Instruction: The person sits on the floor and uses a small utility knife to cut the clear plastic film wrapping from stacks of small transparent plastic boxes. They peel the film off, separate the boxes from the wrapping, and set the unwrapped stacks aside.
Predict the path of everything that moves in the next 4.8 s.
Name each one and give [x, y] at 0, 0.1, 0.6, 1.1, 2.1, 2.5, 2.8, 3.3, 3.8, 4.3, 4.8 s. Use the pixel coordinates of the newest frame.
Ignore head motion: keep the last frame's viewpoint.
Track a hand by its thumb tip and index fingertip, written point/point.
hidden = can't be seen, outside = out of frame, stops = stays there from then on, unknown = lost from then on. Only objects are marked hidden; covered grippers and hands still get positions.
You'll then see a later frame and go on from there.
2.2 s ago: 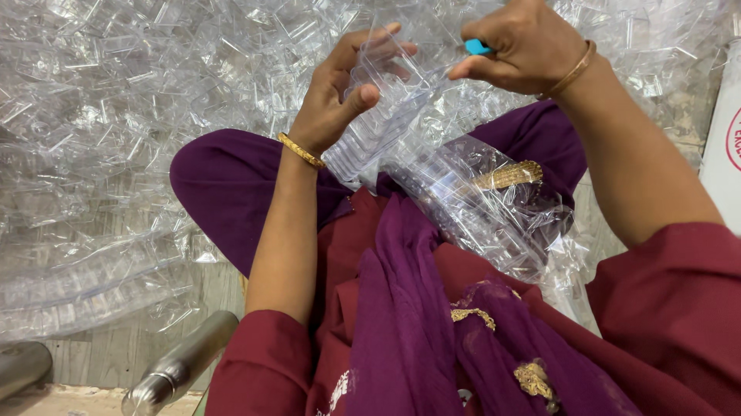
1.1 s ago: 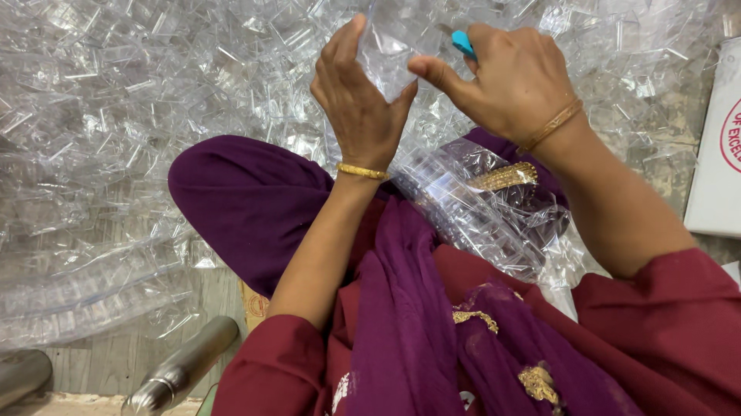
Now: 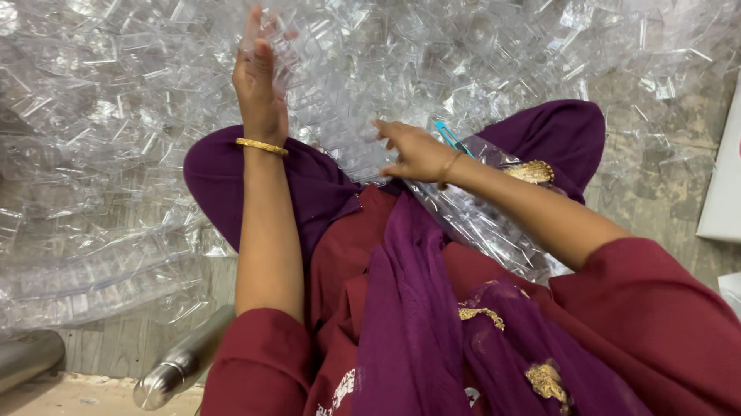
long stack of clear plastic boxes: [326, 104] [325, 101] [313, 76] [328, 115] [344, 116] [352, 118] [356, 120] [310, 126] [662, 119] outside [697, 239]
clear plastic bag containing stacked boxes: [492, 217] [492, 217] [492, 217] [492, 217] [492, 217] [492, 217] [492, 217] [492, 217] [492, 217] [602, 221] [637, 207]
left hand: [262, 45]/[255, 5] [258, 44]/[259, 6] outside [266, 14]/outside [293, 29]/[343, 17] [306, 33]/[354, 22] [313, 37]/[361, 27] [244, 49]/[289, 12] [539, 30]/[541, 26] [588, 178]/[599, 191] [633, 139]/[646, 132]
right hand: [381, 173]/[374, 118] [373, 173]/[367, 118] [337, 177]/[360, 114] [371, 203]/[371, 148] [379, 147]/[374, 88] [383, 110]/[380, 82] [381, 35]/outside [352, 239]/[349, 182] [597, 200]/[657, 143] [668, 276]/[729, 255] [640, 301]/[696, 275]

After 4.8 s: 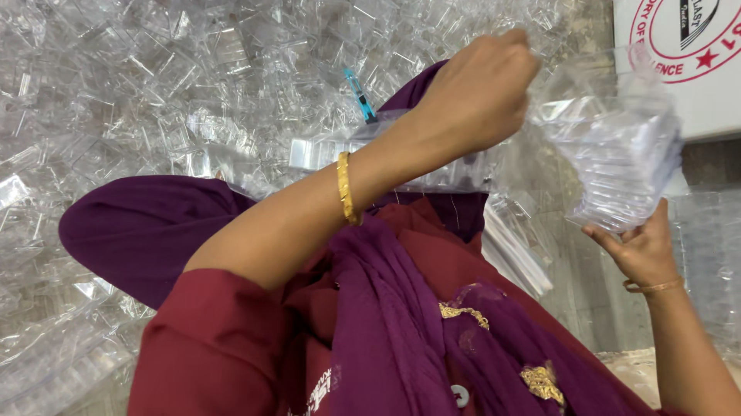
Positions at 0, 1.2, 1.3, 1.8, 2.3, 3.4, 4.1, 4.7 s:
blue utility knife: [360, 96] [360, 96] [360, 96] [360, 96] [360, 96] [360, 96] [360, 96] [360, 63]
long stack of clear plastic boxes: [619, 156] [459, 179] [449, 176] [467, 176] [409, 152] [355, 151] [307, 146] [307, 146]
clear plastic bag containing stacked boxes: [446, 162] [460, 174] [455, 170] [488, 183] [450, 173] [417, 172] [422, 167] [349, 165]
left hand: [510, 83]/[519, 73] [666, 214]/[687, 187] [666, 205]/[683, 176] [439, 77]/[423, 113] [373, 80]/[371, 97] [326, 88]/[322, 98] [362, 95]/[352, 89] [141, 109]/[123, 72]
right hand: [587, 230]/[628, 191] [613, 192]/[624, 168] [608, 196]/[611, 177] [650, 207]/[606, 201] [592, 185]/[559, 182] [527, 152]/[493, 169] [550, 64]/[560, 62] [372, 73]/[382, 55]

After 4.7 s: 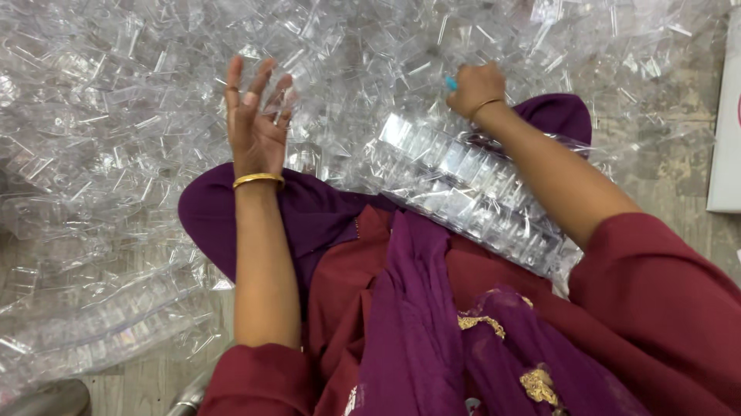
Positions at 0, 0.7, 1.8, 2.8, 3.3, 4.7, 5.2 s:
blue utility knife: [454, 84] [385, 99] [371, 96] [375, 127] [371, 120] [379, 123] [343, 170]
small clear plastic box: [269, 104] [314, 108] [332, 118] [320, 104] [315, 110] [326, 115] [323, 115]
left hand: [254, 100]/[241, 63] [277, 82]/[305, 89] [321, 101]/[336, 91] [295, 87]/[319, 86] [289, 88]/[313, 84] [303, 90]/[322, 91] [304, 91]/[320, 90]
right hand: [451, 93]/[463, 77] [385, 106]/[383, 92] [358, 105]/[363, 107] [374, 129]/[374, 130] [370, 122]/[370, 125] [379, 119]/[379, 115] [345, 165]/[348, 159]

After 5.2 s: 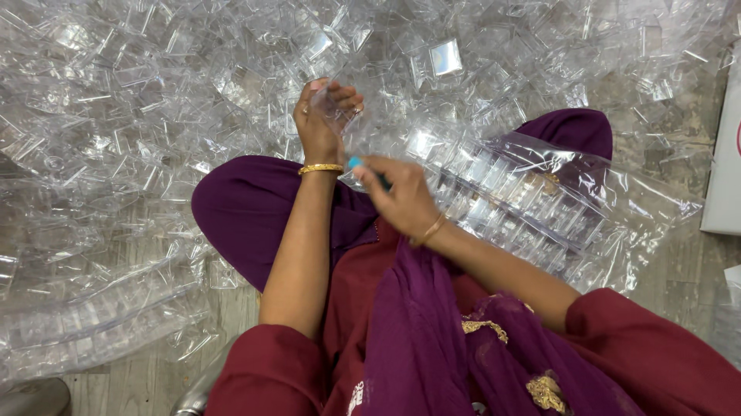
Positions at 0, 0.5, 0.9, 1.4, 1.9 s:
blue utility knife: [367, 171] [413, 137] [557, 167] [523, 77] [476, 96]
small clear plastic box: [333, 110] [332, 104] [332, 101] [325, 106] [338, 93]
left hand: [316, 84]/[333, 84] [291, 89]/[328, 80] [304, 86]/[323, 76] [308, 83]/[314, 89] [348, 96]/[344, 81]
right hand: [361, 164]/[362, 158] [395, 145]/[397, 137] [540, 180]/[557, 179] [503, 93]/[508, 88] [452, 71]/[449, 63]

